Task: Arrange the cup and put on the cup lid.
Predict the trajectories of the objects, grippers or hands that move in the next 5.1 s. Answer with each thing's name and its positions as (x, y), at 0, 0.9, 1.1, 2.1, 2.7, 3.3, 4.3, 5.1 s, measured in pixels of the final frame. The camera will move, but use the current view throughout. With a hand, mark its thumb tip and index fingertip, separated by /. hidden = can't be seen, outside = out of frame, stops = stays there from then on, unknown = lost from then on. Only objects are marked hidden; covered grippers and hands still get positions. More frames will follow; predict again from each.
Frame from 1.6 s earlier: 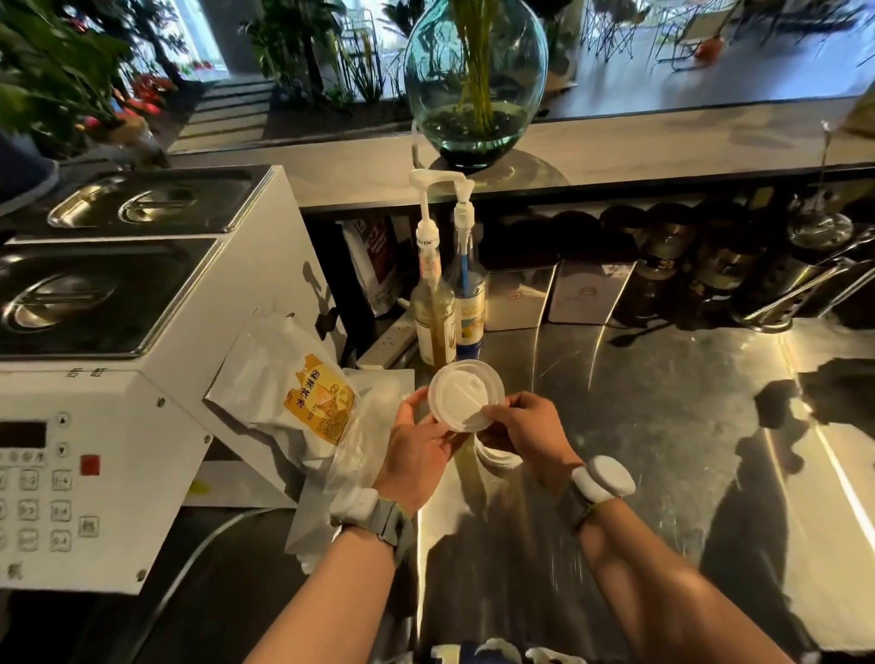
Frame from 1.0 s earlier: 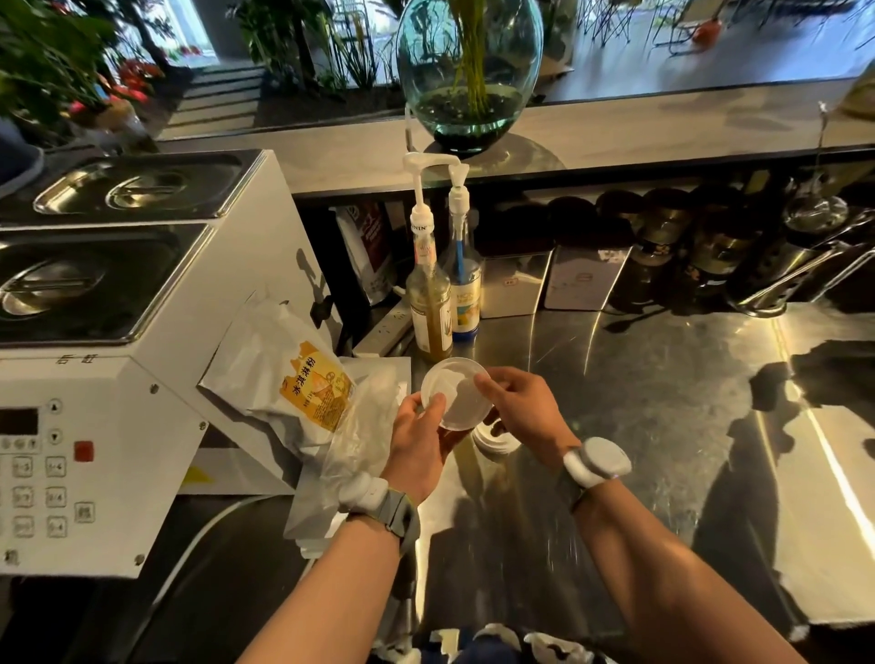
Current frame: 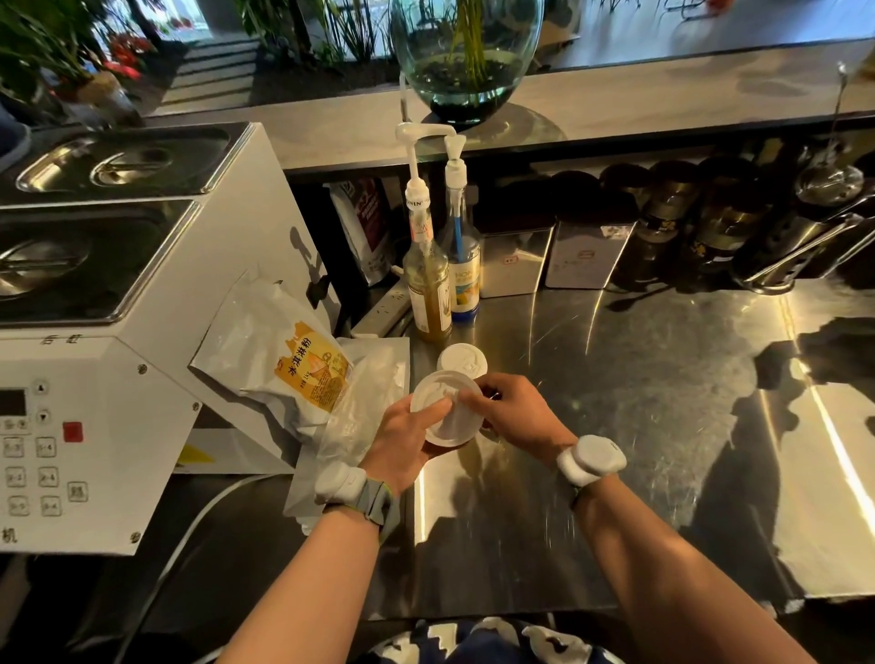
stack of white plastic cup lids: (447, 408) (428, 402) (432, 413) (445, 421) (454, 422) (432, 399) (441, 393) (441, 396)
short stack of white cup lids: (494, 414) (494, 406) (493, 407) (510, 385) (496, 370) (461, 364) (450, 391) hidden
left hand: (451, 400)/(447, 389) (431, 396)/(424, 389) (436, 408)/(428, 399) (449, 421)/(445, 413) (459, 422)/(454, 406) (430, 382)/(424, 370) (434, 372)/(426, 363) (438, 367)/(427, 371)
right hand: (461, 385)/(462, 394) (473, 407)/(519, 384) (466, 404)/(516, 381) (490, 377)/(496, 373) (470, 370)/(500, 338) (461, 406)/(476, 385) (465, 391)/(464, 378) (451, 371)/(443, 372)

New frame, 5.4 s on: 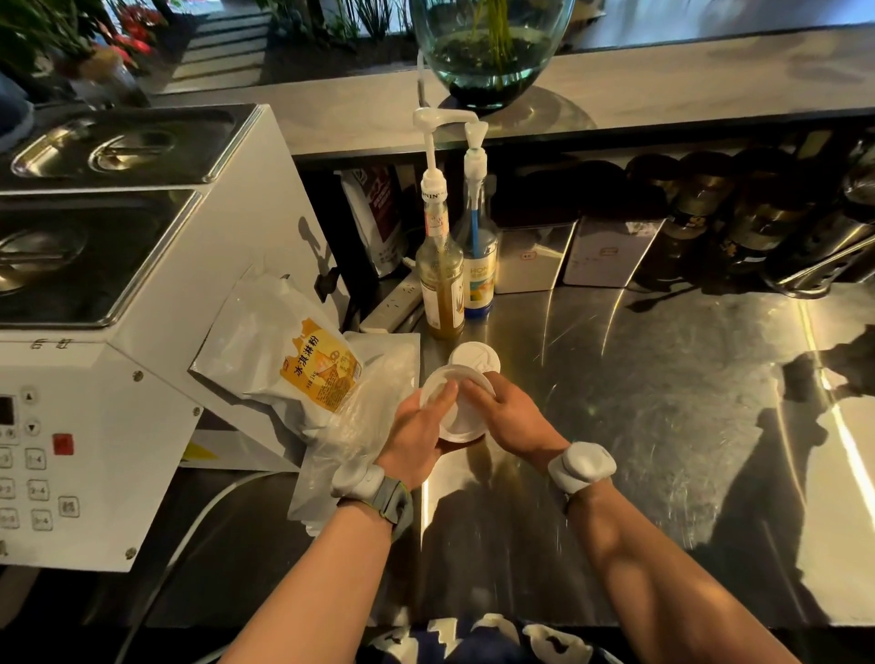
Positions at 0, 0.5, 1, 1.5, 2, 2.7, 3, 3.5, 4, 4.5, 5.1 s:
stack of white plastic cup lids: (458, 404) (440, 377) (409, 361) (404, 369) (410, 379) (436, 380) (450, 386) (463, 391) (466, 386) (464, 390) (480, 388)
short stack of white cup lids: (474, 361) (474, 361) (472, 358) (477, 361) (473, 349) (458, 381) (466, 386) hidden hidden hidden hidden
left hand: (456, 382)/(451, 382) (434, 359)/(427, 355) (399, 344)/(400, 341) (391, 350)/(392, 348) (394, 356)/(392, 359) (427, 357)/(417, 347) (436, 356)/(428, 345) (448, 350)/(443, 358) (436, 357)/(455, 364) (455, 369)/(452, 362) (469, 375)/(463, 372)
right hand: (463, 377)/(461, 385) (483, 379)/(499, 359) (456, 383)/(478, 337) (460, 385)/(482, 352) (459, 366)/(482, 342) (456, 385)/(458, 356) (458, 392)/(478, 354) (438, 356)/(463, 331) (472, 337)/(465, 351) (468, 372)/(475, 361) (492, 364)/(487, 366)

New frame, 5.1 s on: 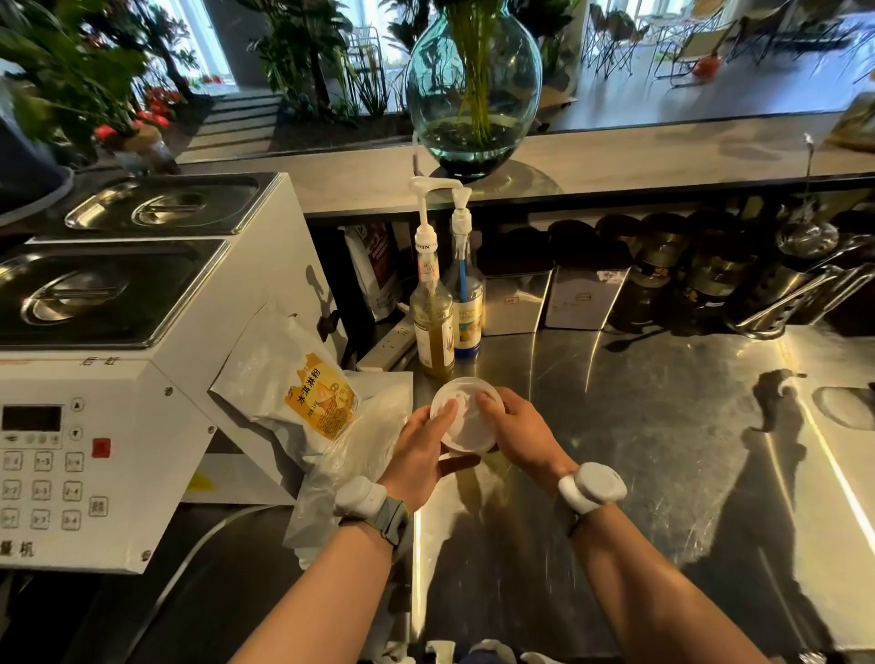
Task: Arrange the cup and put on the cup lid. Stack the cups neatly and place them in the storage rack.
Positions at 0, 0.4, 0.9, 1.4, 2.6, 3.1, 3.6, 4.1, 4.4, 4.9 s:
stack of white plastic cup lids: (468, 415) (485, 411) (476, 395) (348, 494) hidden hidden hidden hidden hidden hidden
left hand: (457, 401)/(452, 401) (474, 395)/(467, 400) (466, 378)/(460, 380) (324, 485)/(325, 476) unknown
right hand: (478, 391)/(474, 395) (496, 400)/(497, 399) (487, 385)/(486, 380) (349, 482)/(354, 463) unknown

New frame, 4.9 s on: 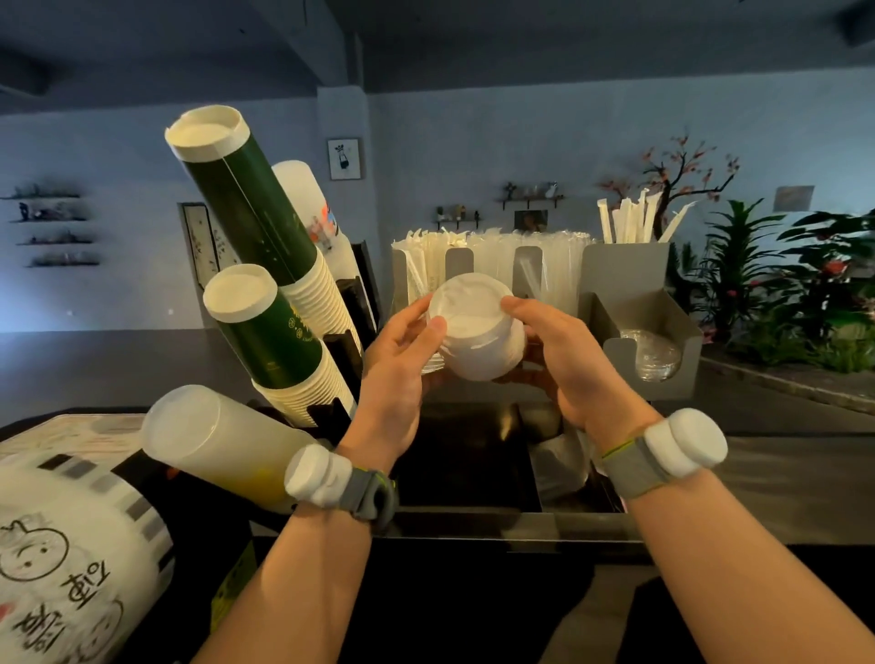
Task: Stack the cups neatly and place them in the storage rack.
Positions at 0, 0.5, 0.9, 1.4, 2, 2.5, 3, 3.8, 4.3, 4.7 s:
stack of white plastic cup lids: (476, 326) (440, 289) (435, 285) (428, 296) (425, 304) (424, 318) (424, 321) stops
left hand: (436, 319)/(433, 297) (427, 257)/(415, 255) (419, 259)/(408, 252) (406, 271)/(409, 273) (394, 272)/(406, 300) (396, 287)/(404, 313) (409, 284)/(401, 282) (420, 305)/(407, 296) (410, 291)/(394, 277) (426, 298)/(421, 284)
right hand: (502, 298)/(490, 309) (468, 268)/(464, 284) (447, 262)/(452, 282) (427, 329)/(426, 258) (420, 335)/(422, 264) (412, 342)/(425, 289) (422, 296)/(430, 286) (426, 334)/(434, 314) (426, 327)/(434, 289) (462, 315)/(477, 283)

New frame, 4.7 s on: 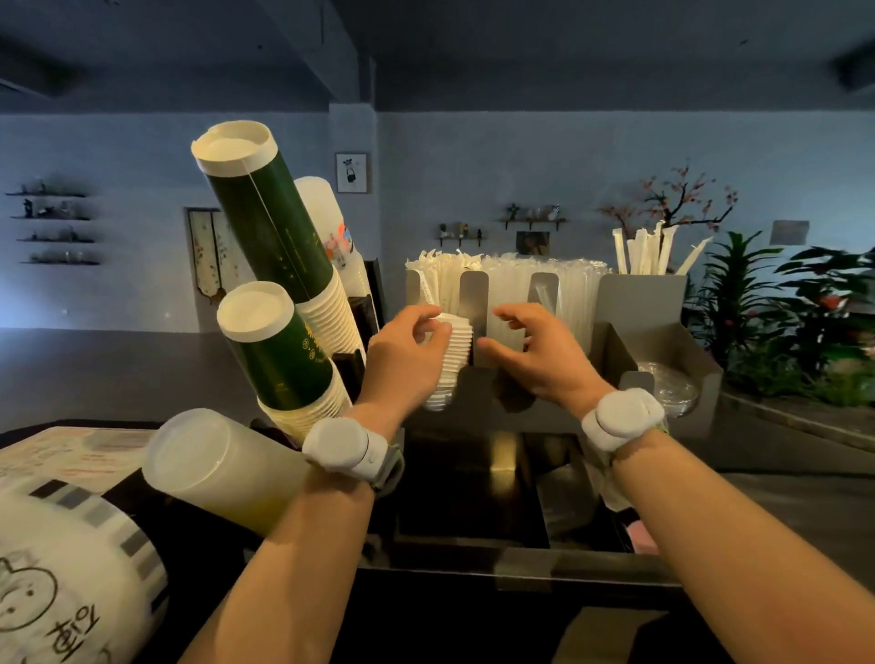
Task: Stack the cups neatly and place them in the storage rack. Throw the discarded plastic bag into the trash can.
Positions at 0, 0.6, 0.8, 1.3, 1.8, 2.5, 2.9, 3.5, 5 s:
left hand: (444, 323)/(439, 308) (576, 383)/(577, 373) (631, 399)/(636, 391) outside unknown
right hand: (479, 342)/(495, 309) (647, 411)/(651, 399) (710, 435)/(709, 421) outside unknown

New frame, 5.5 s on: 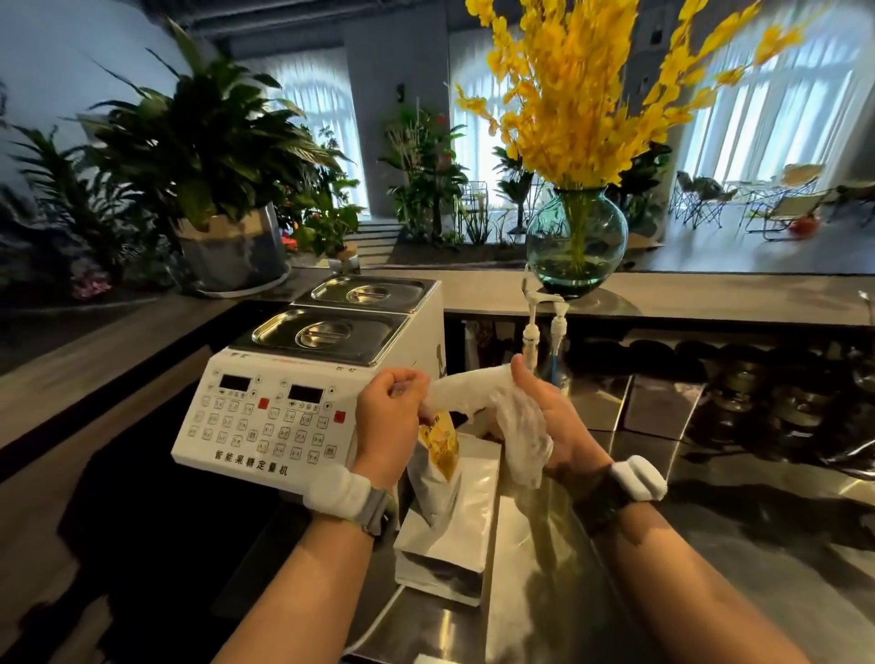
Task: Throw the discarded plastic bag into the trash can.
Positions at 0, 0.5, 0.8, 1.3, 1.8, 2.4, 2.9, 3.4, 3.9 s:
clear plastic bag: (500, 411) (462, 393) (443, 403) (397, 477) (249, 524) (63, 537) outside outside outside
left hand: (421, 373)/(423, 373) (474, 391)/(455, 367) (450, 389)/(435, 384) (387, 432)/(375, 420) (222, 465)/(240, 467) (36, 495)/(69, 511) outside outside outside
right hand: (512, 359)/(487, 384) (470, 336)/(456, 352) (454, 337)/(437, 355) (402, 404)/(387, 421) (253, 446)/(237, 477) (57, 479)/(64, 515) (5, 610)/outside outside outside

